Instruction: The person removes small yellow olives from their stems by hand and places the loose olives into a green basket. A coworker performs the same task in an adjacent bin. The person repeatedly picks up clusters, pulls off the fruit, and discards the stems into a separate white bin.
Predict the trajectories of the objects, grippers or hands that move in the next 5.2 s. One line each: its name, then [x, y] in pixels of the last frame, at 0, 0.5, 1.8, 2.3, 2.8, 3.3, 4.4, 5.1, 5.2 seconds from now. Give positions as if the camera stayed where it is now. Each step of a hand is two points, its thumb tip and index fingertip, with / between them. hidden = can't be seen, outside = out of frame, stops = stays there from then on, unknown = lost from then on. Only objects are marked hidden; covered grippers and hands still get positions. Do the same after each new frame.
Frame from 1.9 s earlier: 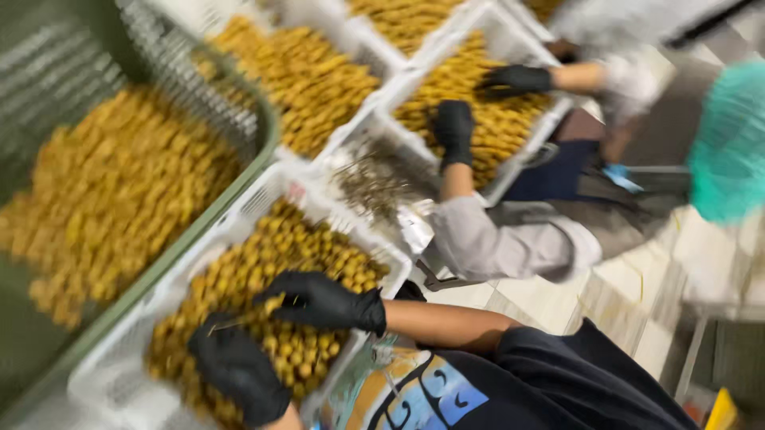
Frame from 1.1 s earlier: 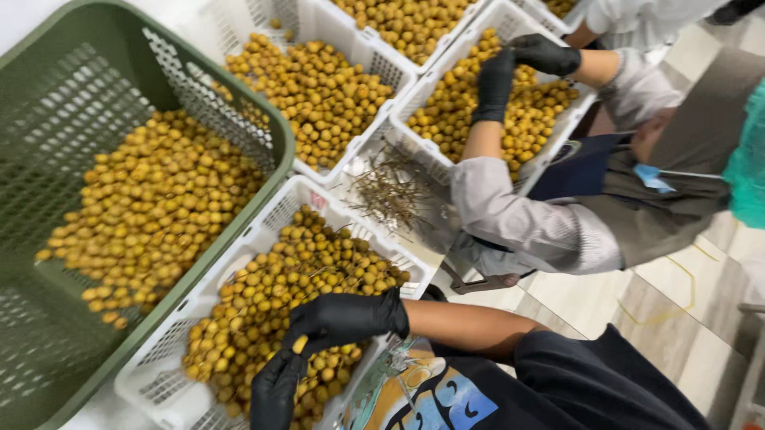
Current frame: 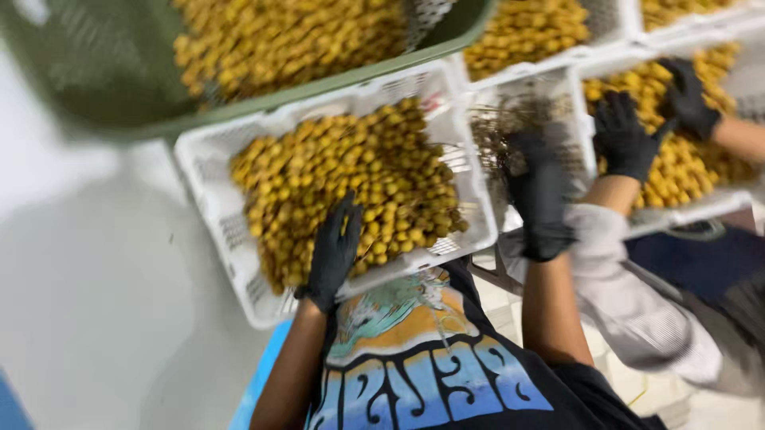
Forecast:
yellow olive cluster on stem: hidden [337, 157] [382, 176] [366, 192] [351, 188] [355, 175] [313, 212] [338, 207] [341, 204]
left hand: [359, 217]/[352, 197] [320, 234]/[307, 221] [348, 187]/[355, 158] [344, 184]/[354, 173] [314, 183]/[334, 174] [356, 186]/[355, 170] [270, 186]/[294, 173] [327, 188]/[341, 173] [333, 187]/[342, 175]
right hand: [500, 159]/[504, 135] [332, 189]/[320, 133] [402, 156]/[373, 152] [372, 172]/[355, 167] [396, 155]/[373, 150] [384, 166]/[365, 151] [334, 67]/[338, 32] [354, 211]/[340, 191] [357, 211]/[345, 191]

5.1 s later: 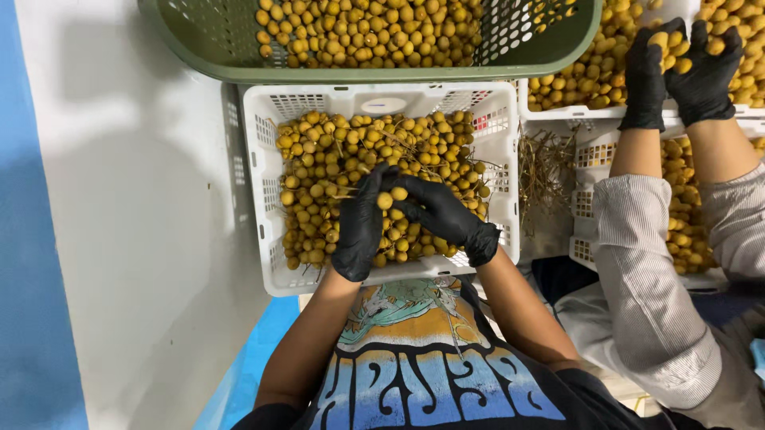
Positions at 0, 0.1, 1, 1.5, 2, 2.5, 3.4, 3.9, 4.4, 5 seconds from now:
yellow olive cluster on stem: [380, 196] [382, 195] [398, 207] [382, 190] [374, 188] [367, 192] [377, 190] [376, 189] [336, 198] [375, 203]
left hand: [374, 175]/[389, 165] [378, 177]/[389, 167] [388, 196]/[392, 183] [363, 186]/[367, 178] [356, 181]/[364, 176] [349, 181]/[361, 187] [359, 179]/[364, 187] [360, 180]/[375, 180] [334, 188]/[344, 179] [376, 192]/[386, 183]
right hand: [396, 204]/[387, 181] [397, 205]/[390, 183] [427, 171]/[425, 152] [407, 199]/[405, 184] [406, 211]/[401, 174] [407, 194]/[422, 180] [435, 178]/[425, 157] [383, 208]/[385, 191] [452, 51]/[451, 35] [395, 213]/[390, 184]

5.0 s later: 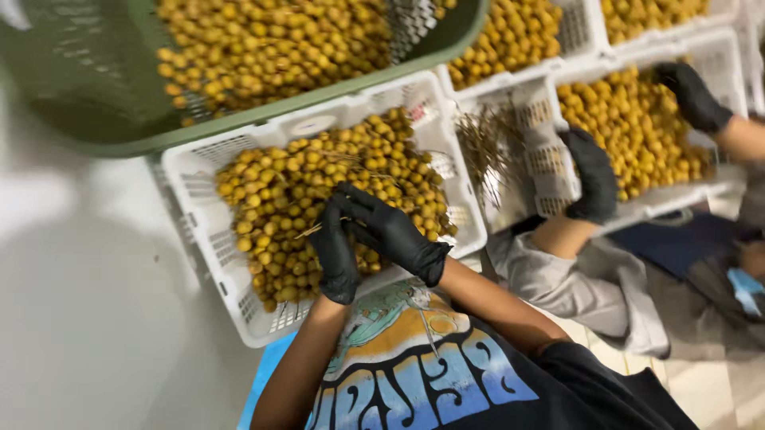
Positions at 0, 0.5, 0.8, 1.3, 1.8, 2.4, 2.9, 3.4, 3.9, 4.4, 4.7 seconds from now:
yellow olive cluster on stem: [332, 222] [497, 165] [471, 150] hidden hidden hidden hidden hidden hidden hidden hidden
yellow olive cluster on long stem: hidden hidden [357, 183] [346, 164] [343, 178] [331, 207] [323, 212] [315, 222] [340, 235] stops
left hand: [332, 210]/[340, 198] [414, 239]/[422, 222] [319, 235]/[324, 224] [316, 223]/[304, 205] [354, 189]/[344, 163] [329, 200]/[324, 185] [304, 198]/[310, 185] [285, 212]/[298, 203] [270, 201]/[287, 216] [272, 210]/[286, 228] [263, 206]/[277, 224]
right hand: [353, 228]/[339, 202] [482, 173]/[485, 159] [451, 160]/[455, 133] [350, 170]/[346, 157] [354, 202]/[344, 182] [351, 199]/[346, 181] [365, 213]/[343, 190] [338, 228]/[346, 216] [362, 206]/[343, 205] [347, 212]/[349, 211] [367, 217]/[350, 215]

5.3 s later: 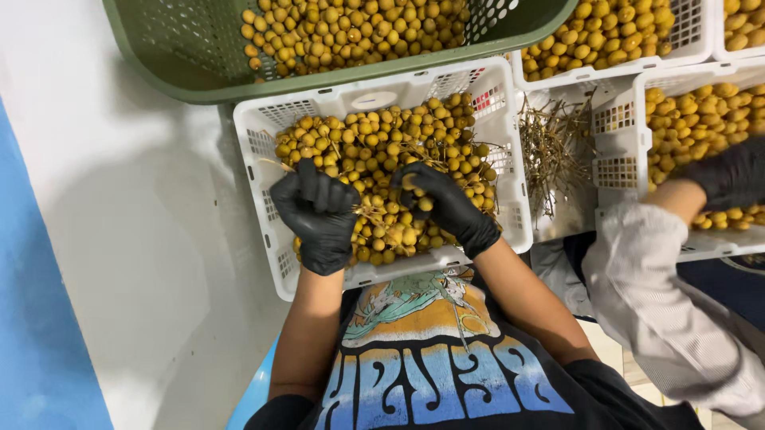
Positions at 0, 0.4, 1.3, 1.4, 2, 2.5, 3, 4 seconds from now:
yellow olive cluster on long stem: [373, 217] [369, 219] [368, 216] [367, 217] [328, 183] [544, 171] hidden hidden
left hand: [293, 175]/[304, 197] [263, 167]/[276, 188] [299, 199]/[309, 212] [310, 204]/[318, 215] [317, 182]/[326, 160] [392, 196]/[398, 180] [362, 218]/[354, 199] [322, 214]/[305, 201]
right hand: [412, 186]/[399, 182] [403, 222]/[383, 213] [394, 217]/[374, 223] [385, 216]/[378, 213] [395, 57]/[408, 12] [520, 183]/[520, 173] [410, 174]/[409, 140] [325, 183]/[296, 168]

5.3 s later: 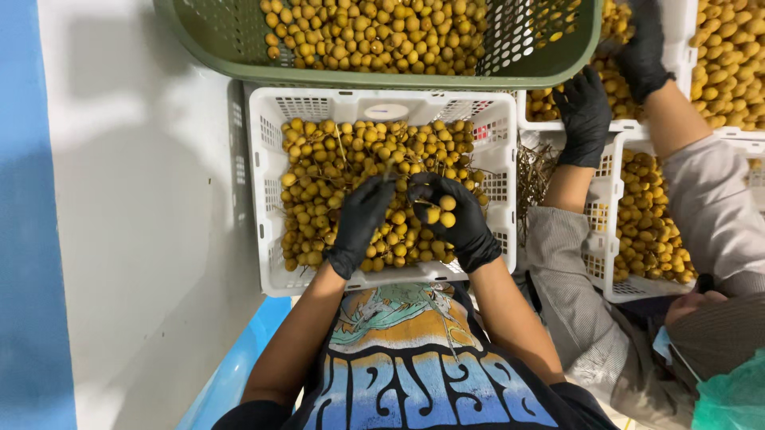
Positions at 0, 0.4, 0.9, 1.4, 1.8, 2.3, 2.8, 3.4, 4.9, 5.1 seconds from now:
small yellow olive cluster: [418, 201] [416, 195] [420, 195] [421, 198] [413, 193] [408, 200] [422, 191] [427, 194] [455, 210] [438, 205]
left hand: [388, 190]/[395, 180] [399, 195]/[402, 197] [417, 205]/[418, 190] [410, 203]/[408, 197] [400, 205]/[406, 198] [390, 210]/[396, 212] [415, 207]/[418, 205] [417, 212]/[422, 204] [436, 214]/[443, 218] [427, 220]/[428, 205]
right hand: [433, 196]/[418, 177] [445, 170]/[418, 173] [437, 170]/[414, 177] [418, 207]/[419, 180] [442, 186]/[420, 173] [427, 200]/[413, 177] [427, 214]/[426, 187] [438, 220]/[438, 190] [477, 202]/[463, 179] [455, 197]/[446, 184]

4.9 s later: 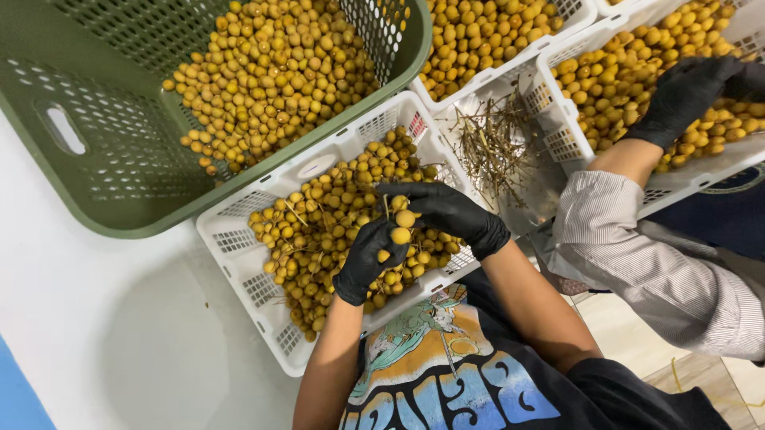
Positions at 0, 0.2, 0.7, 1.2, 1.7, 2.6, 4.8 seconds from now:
small yellow olive cluster: [398, 225] [388, 225] [384, 220] [370, 220] [361, 216] [336, 236] [493, 149]
left hand: [392, 232]/[404, 231] [394, 239]/[392, 223] [380, 227]/[388, 225] [364, 219]/[372, 227] [365, 217]/[374, 217] [307, 217]/[322, 225] [418, 233]/[419, 214]
right hand: [416, 205]/[392, 193] [398, 210]/[387, 201] [394, 217]/[388, 208] [407, 187]/[395, 188] [378, 230]/[366, 208] [346, 188]/[336, 176] [488, 155]/[479, 153]

